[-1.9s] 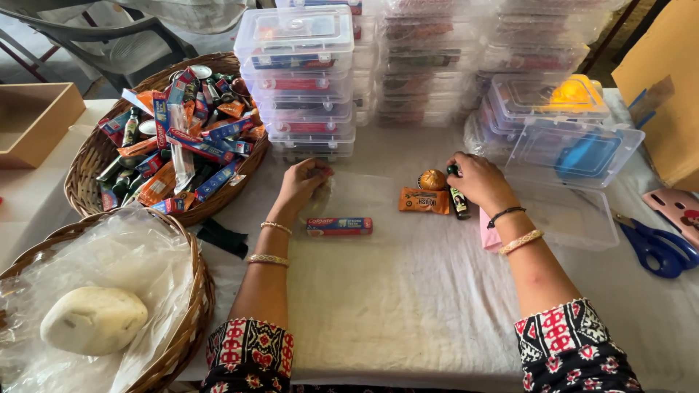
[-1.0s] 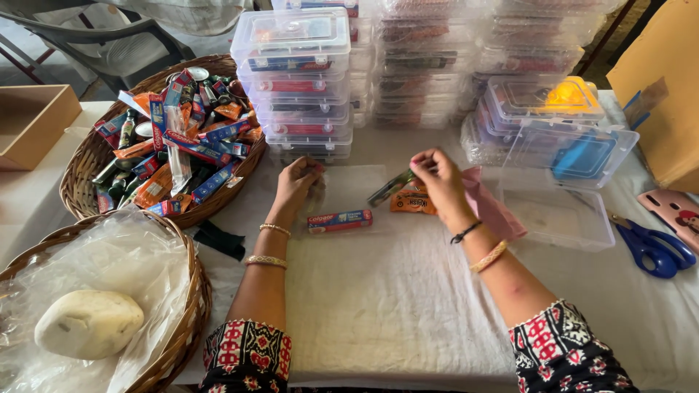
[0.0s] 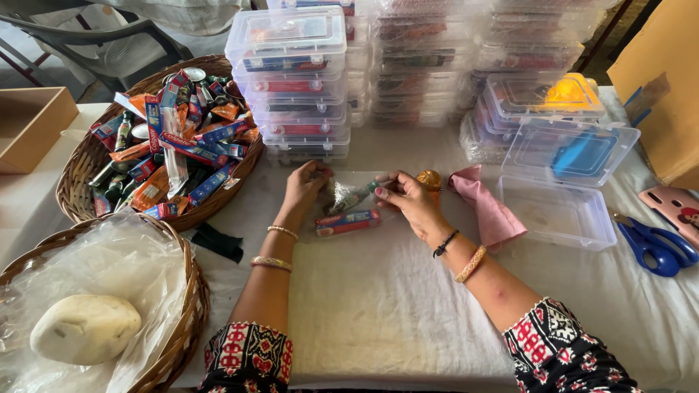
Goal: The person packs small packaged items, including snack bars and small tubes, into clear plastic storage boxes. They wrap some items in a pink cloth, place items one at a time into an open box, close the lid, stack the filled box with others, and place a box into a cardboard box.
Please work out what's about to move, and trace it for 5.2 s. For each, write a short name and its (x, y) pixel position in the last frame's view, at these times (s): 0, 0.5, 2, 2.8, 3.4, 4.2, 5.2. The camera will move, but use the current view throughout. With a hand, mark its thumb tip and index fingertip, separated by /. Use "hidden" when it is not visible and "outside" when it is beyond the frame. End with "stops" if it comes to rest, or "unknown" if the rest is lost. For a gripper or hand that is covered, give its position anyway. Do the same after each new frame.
small dark green bottle: (353, 196) (347, 207) (341, 205) (341, 205) (341, 205) (341, 205) (347, 200)
orange sachet: (434, 199) (434, 199) (415, 196) (364, 189) (340, 189) stops
round golden container: (429, 181) (429, 181) (429, 181) (429, 181) (429, 181) (392, 190) (358, 176)
right hand: (380, 190)/(379, 182) (378, 200)/(378, 199) (419, 207)/(428, 185) (389, 183)/(393, 173) (396, 170)/(374, 160) (393, 205)/(396, 177) (381, 179)/(383, 161)

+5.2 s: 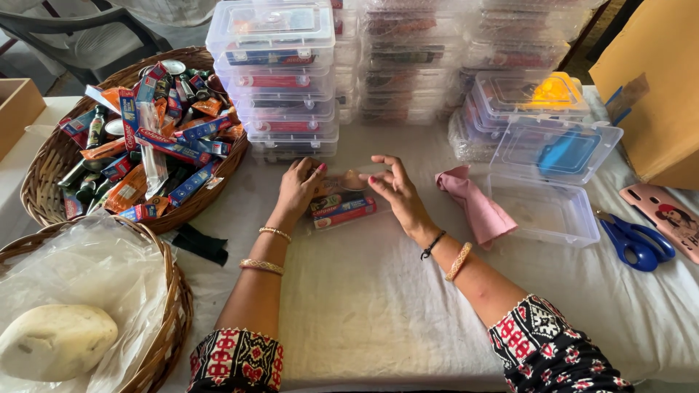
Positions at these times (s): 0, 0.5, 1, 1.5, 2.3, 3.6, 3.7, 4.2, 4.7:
clear plastic pouch: (344, 201) (350, 202) (354, 204) (355, 203) (374, 196) (361, 202) (369, 197) (537, 178) (543, 269)
small Colgate toothpaste box: (344, 213) (351, 216) (354, 219) (355, 219) (373, 215) (364, 222) (370, 217) (535, 202) (543, 288)
small dark green bottle: (336, 200) (343, 203) (347, 205) (351, 205) hidden (358, 208) (362, 204) (527, 183) (528, 271)
orange sachet: (333, 186) (339, 188) (342, 189) (343, 190) hidden (341, 196) (346, 190) (510, 160) (508, 251)
round golden container: (353, 180) (360, 180) (365, 183) (365, 184) hidden (375, 189) (380, 185) (556, 165) (551, 252)
pink cloth: (477, 205) (477, 205) (477, 205) (477, 205) (477, 205) (477, 205) (477, 205) (477, 205) (469, 171)
left hand: (323, 166)/(319, 167) (338, 179)/(331, 172) (347, 189)/(337, 172) (348, 191)/(339, 171) (378, 207)/(369, 170) (328, 184)/(321, 166) (331, 186)/(326, 169) (464, 193)/(462, 163) (458, 194)/(464, 183)
right hand: (372, 179)/(374, 160) (369, 190)/(383, 166) (370, 192)/(385, 167) (374, 192)/(382, 169) (386, 174)/(388, 162) (396, 166)/(401, 161) (403, 162)/(407, 157) (590, 146)/(594, 139) (587, 231)/(583, 227)

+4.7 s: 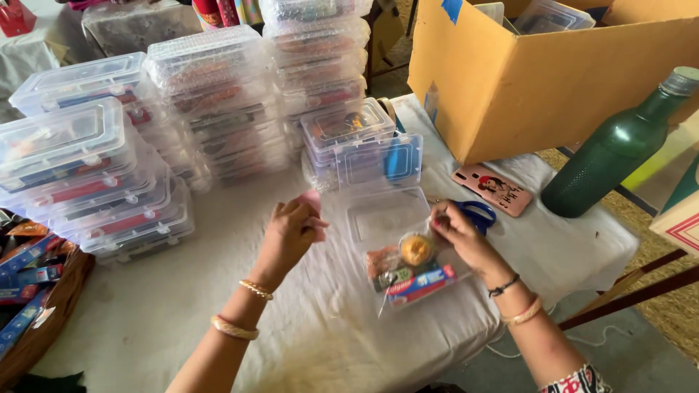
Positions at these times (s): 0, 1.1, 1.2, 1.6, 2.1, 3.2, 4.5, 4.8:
clear plastic pouch: (413, 269) (402, 282) (402, 282) (402, 282) (402, 282) (361, 223) (298, 254) (299, 253)
small Colgate toothpaste box: (419, 285) (416, 296) (416, 296) (416, 296) (416, 296) (365, 252) (297, 262) (298, 263)
small dark green bottle: (402, 275) (399, 287) (399, 287) (399, 287) (399, 287) (359, 241) (293, 253) (296, 254)
orange sachet: (386, 261) (383, 270) (383, 270) (383, 270) (383, 270) (332, 229) hidden (287, 245)
round golden container: (415, 250) (412, 261) (412, 261) (412, 261) (412, 261) (370, 210) hidden (297, 237)
pink cloth: (311, 210) (366, 227) (366, 233) (396, 143) (372, 181) hidden (398, 192) (398, 192)
clear hinged plastic box: (384, 194) (382, 196) (382, 190) (322, 188) (292, 223) (287, 226) (269, 226) (269, 226)
left hand: (318, 230)/(318, 218) (347, 195)/(338, 190) (342, 192)/(335, 187) (276, 188)/(272, 182) (254, 221)/(253, 217) (257, 236)/(249, 222) (294, 268)/(281, 232) (298, 268)/(281, 237)
right hand: (437, 222)/(433, 219) (385, 227)/(378, 221) (383, 236)/(372, 232) (411, 160)/(406, 160) (390, 186)/(385, 187) (381, 179)/(388, 177) (301, 233)/(290, 223) (299, 235)/(293, 225)

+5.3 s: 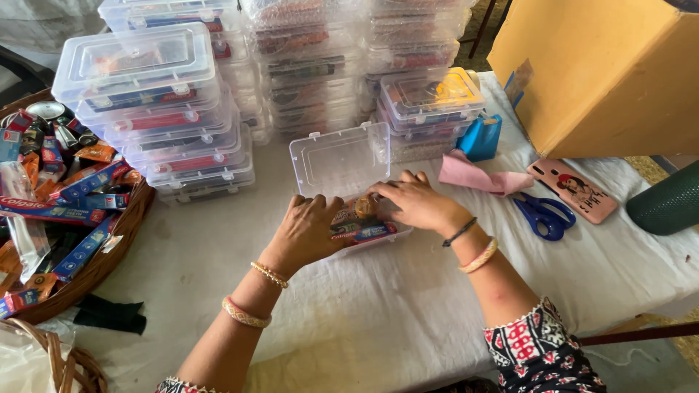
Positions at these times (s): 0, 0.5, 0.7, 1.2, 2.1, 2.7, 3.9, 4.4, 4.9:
clear plastic pouch: (359, 222) (355, 221) (355, 221) (356, 220) (361, 227) (365, 223) (442, 76) (436, 79) (436, 79)
small Colgate toothpaste box: (364, 234) (363, 234) (363, 234) (363, 235) (361, 237) (367, 236) (449, 97) (442, 105) (442, 105)
round golden container: (366, 206) (369, 207) (369, 207) (367, 207) (368, 211) (372, 207) (451, 63) (447, 71) (447, 71)
pink cloth: (479, 177) (479, 177) (479, 177) (479, 177) (479, 177) (479, 177) (479, 177) (479, 177) (436, 170)
clear hinged plastic box: (347, 191) (347, 191) (347, 191) (362, 219) (357, 219) (362, 218) (447, 76) (438, 84) (438, 84)
left hand: (353, 241)/(339, 208) (330, 194)/(310, 180) (293, 173)/(278, 151) (355, 246)/(343, 214) (349, 263)/(357, 202) (349, 257)/(359, 202) (434, 109)/(437, 68) (356, 191)/(344, 164) (454, 343)/(466, 284)
right hand: (390, 214)/(373, 192) (390, 231)/(379, 198) (551, 334)/(496, 335) (397, 216)/(407, 198) (393, 245)/(390, 211) (390, 250)/(394, 212) (403, 200)/(420, 200) (396, 235)/(387, 216) (446, 178)/(448, 171)

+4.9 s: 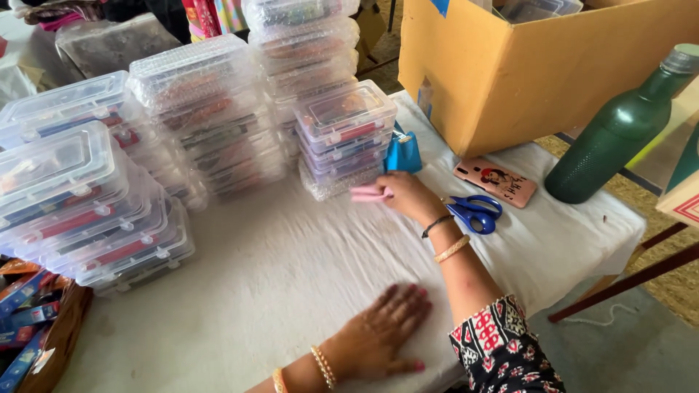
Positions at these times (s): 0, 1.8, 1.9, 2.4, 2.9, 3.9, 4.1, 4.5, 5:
pink cloth: (369, 193) (372, 222) stops
clear hinged plastic box: (541, 9) (541, 9) (541, 9) outside outside outside outside (362, 117) (270, 280)
left hand: (420, 360)/(419, 297) (401, 333)/(415, 314) (401, 334)/(415, 313) (402, 335)/(415, 315) (394, 326)/(411, 310) (404, 331)/(417, 315) (404, 345)/(415, 319) (369, 272)/(364, 282) (240, 266)/(246, 239)
right hand: (384, 196)/(384, 189) (509, 22)/(523, 11) (506, 31)/(521, 21) (476, 16)/outside (492, 27)/(481, 1) outside outside (428, 118)/(438, 40) (338, 341)/(316, 314)

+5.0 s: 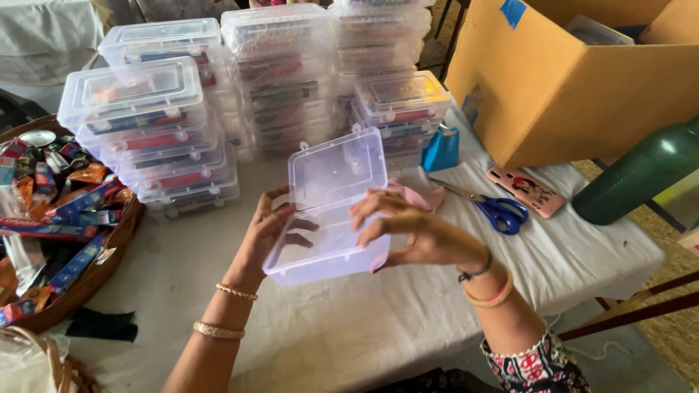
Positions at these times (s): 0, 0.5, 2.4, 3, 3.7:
pink cloth: (415, 198) (415, 198) (424, 191) (302, 204) (322, 208)
clear hinged plastic box: (330, 213) (274, 215) (304, 204) stops
left hand: (287, 207)/(292, 188) (233, 205)/(231, 185) (271, 212)/(262, 188) (269, 214)/(257, 190) (273, 218)/(262, 189)
right hand: (377, 280)/(365, 249) (439, 224)/(439, 198) (445, 182)/(441, 179) (303, 209)/(296, 203) (298, 259)/(283, 258)

